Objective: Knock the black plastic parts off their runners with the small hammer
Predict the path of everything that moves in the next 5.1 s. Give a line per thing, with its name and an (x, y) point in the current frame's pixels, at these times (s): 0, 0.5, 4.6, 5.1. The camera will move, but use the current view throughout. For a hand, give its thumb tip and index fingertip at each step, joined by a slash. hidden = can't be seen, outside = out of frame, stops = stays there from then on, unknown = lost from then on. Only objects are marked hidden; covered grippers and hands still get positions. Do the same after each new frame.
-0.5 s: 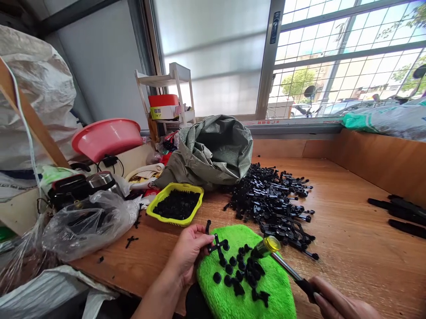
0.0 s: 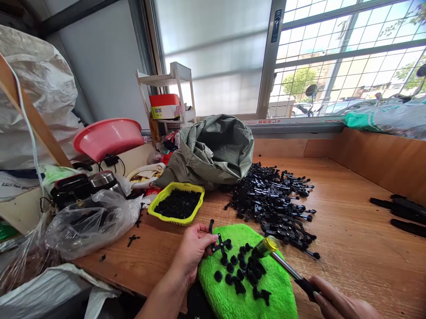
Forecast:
left hand: (221, 237)/(213, 234) (220, 237)/(209, 234) (219, 239)/(210, 232) (230, 240)/(221, 231)

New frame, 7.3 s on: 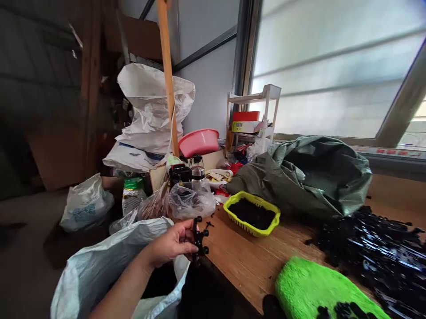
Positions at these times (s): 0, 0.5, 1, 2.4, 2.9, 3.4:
black plastic cross-shaped runner: hidden hidden hidden (291, 243) (290, 264) (309, 286)
left hand: (197, 251)/(198, 237) (161, 258)/(161, 249) (308, 270)/(303, 266) (294, 254)/(292, 237) (299, 263)/(292, 259) (314, 287)/(307, 281)

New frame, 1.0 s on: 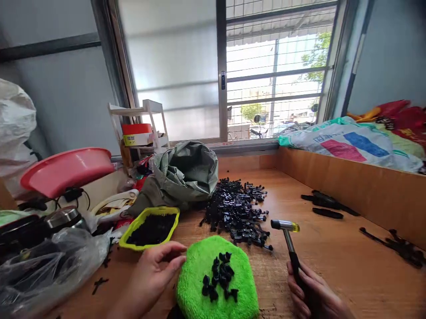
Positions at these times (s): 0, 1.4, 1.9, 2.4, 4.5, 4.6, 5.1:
small hammer with yellow and black head: (292, 254) (291, 252) (291, 252) (290, 252) hidden (235, 261) (226, 272)
black plastic cross-shaped runner: hidden (188, 235) (183, 259) (198, 265) (198, 265) (199, 267) (200, 269)
left hand: (185, 259)/(186, 255) (191, 243)/(188, 230) (186, 254)/(187, 251) (199, 265)/(198, 262) (199, 265)/(200, 263) (200, 266)/(201, 264) (199, 269)/(202, 267)

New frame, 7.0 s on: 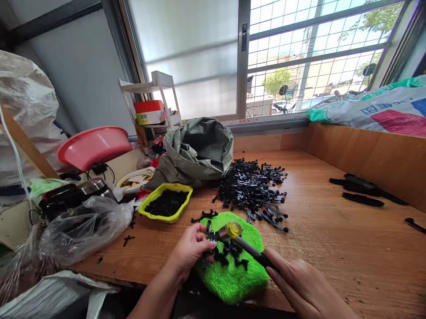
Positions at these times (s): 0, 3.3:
black plastic cross-shaped runner: (210, 239) (220, 234)
left hand: (219, 244)/(208, 234) (219, 229)/(222, 229)

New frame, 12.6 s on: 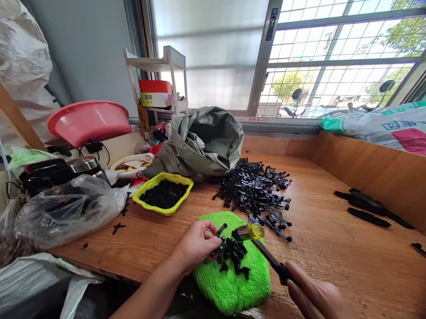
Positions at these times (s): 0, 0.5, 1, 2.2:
small hammer with yellow and black head: hidden (255, 250) (254, 252) (263, 243)

